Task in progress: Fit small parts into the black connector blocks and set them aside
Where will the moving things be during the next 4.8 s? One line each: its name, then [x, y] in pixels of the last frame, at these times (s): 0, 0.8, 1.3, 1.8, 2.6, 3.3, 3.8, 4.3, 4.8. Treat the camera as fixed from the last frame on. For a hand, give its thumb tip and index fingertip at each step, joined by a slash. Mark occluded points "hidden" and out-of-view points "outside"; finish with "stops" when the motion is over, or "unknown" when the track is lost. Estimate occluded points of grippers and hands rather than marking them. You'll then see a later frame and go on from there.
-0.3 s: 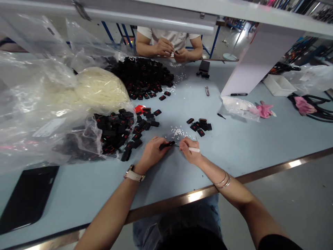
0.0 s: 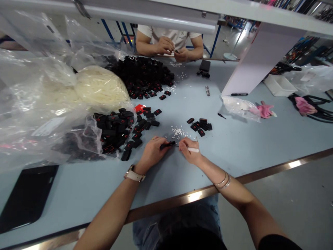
white-handled pick tool: [190, 149] [186, 158] [185, 154] [192, 153] [191, 151] [189, 157] [187, 152] [188, 146] [185, 149]
right hand: [180, 143]/[180, 149] [175, 149]/[177, 154] [176, 146]/[178, 151] [182, 144]/[183, 151] [181, 143]/[183, 150] [180, 147]/[179, 152] [179, 144]/[179, 149] [179, 142]/[179, 143] [174, 147]/[177, 147]

